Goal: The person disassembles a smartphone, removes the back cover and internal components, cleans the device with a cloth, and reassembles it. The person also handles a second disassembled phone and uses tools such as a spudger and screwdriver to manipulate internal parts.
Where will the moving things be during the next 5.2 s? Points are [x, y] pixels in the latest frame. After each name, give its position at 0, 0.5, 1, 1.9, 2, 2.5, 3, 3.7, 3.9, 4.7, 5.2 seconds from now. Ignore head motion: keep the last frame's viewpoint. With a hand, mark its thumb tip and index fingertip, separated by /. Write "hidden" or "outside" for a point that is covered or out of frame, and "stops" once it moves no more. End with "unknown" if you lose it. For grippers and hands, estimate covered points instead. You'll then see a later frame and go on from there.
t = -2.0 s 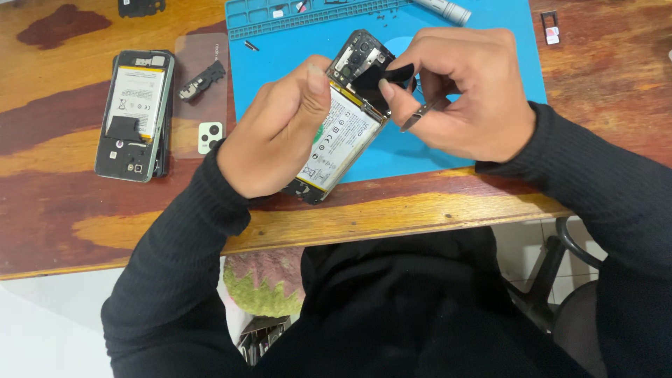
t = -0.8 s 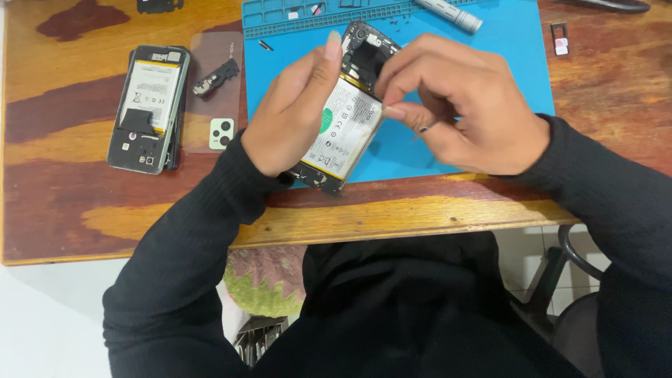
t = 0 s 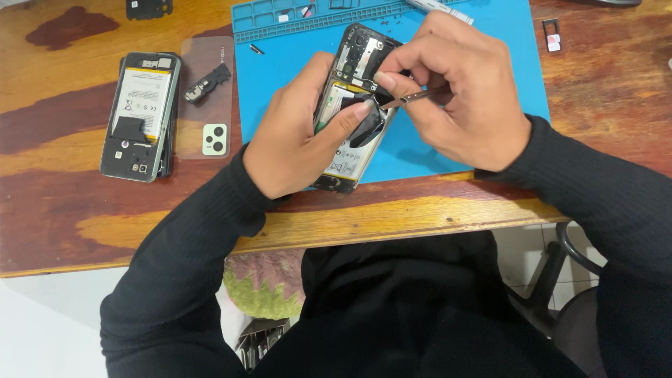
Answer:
flat metal spudger: [428, 93] [415, 91] [407, 88] [429, 93] [429, 95] [427, 102] [425, 63] [432, 61] [436, 59] [413, 94] [430, 86]
left hand: [365, 110]/[353, 85] [372, 120]/[358, 90] [372, 120]/[366, 78] [362, 117]/[356, 75] [360, 118]/[356, 75] [367, 119]/[356, 75] [365, 117]/[357, 73] [335, 71]/[367, 84] [336, 70]/[363, 91] [339, 74]/[363, 93] [339, 75]/[364, 91]
right hand: [387, 79]/[392, 75] [379, 87]/[385, 83] [374, 82]/[378, 76] [381, 109]/[366, 75] [379, 112]/[366, 74] [375, 114]/[371, 71] [395, 73]/[392, 44] [392, 67]/[404, 64] [393, 59]/[415, 70] [390, 105]/[373, 87] [395, 91]/[381, 76]

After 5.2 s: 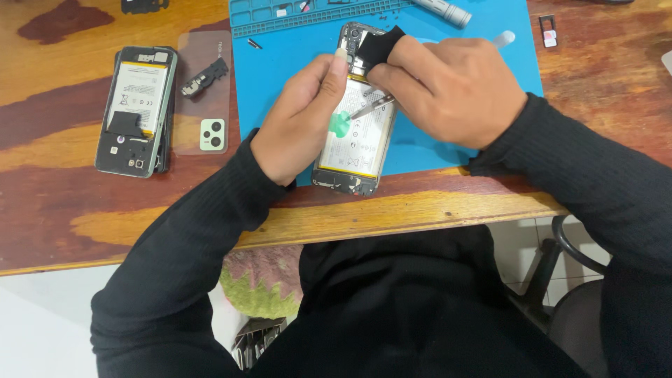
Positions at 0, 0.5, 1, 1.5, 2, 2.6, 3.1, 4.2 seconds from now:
opened smartphone with green battery sticker: [358, 110] [352, 112] [358, 117] [354, 125] [361, 102] [358, 104] [382, 101] [386, 100]
flat metal spudger: [430, 78] [440, 9] [420, 68] [421, 84] [434, 93] [440, 90] [495, 86] [494, 84]
left hand: [340, 66]/[365, 84] [349, 68]/[367, 61] [381, 112]/[372, 76] [380, 121]/[374, 78] [372, 118]/[355, 61] [365, 125]/[350, 58] [383, 135]/[372, 49] [389, 134]/[377, 60]
right hand: [395, 83]/[382, 68] [413, 35]/[410, 46] [398, 63]/[399, 59] [382, 88]/[375, 80] [388, 105]/[362, 67] [395, 108]/[366, 71] [415, 114]/[406, 71] [417, 120]/[406, 79]

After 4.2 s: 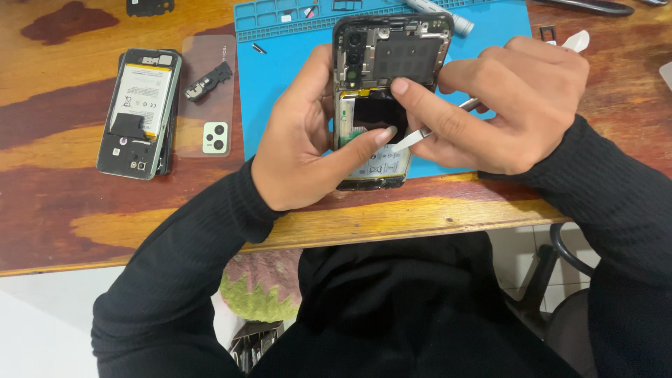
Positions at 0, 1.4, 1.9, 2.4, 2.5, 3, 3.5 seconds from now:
opened smartphone with green battery sticker: [382, 108] [362, 95] [364, 95] [362, 96] [364, 99] [370, 110] [368, 108]
flat metal spudger: [488, 94] [464, 31] [467, 41] [479, 65] [487, 69] [506, 86] [500, 80]
left hand: [384, 141]/[373, 69] [366, 124]/[359, 47] [368, 124]/[359, 48] [367, 121]/[361, 48] [366, 124]/[360, 48] [372, 145]/[360, 51] [373, 145]/[359, 49]
right hand: [413, 128]/[402, 88] [432, 33]/[447, 31] [426, 46]/[443, 40] [400, 70]/[412, 54] [409, 75]/[417, 54] [408, 84]/[424, 57] [421, 85]/[429, 61]

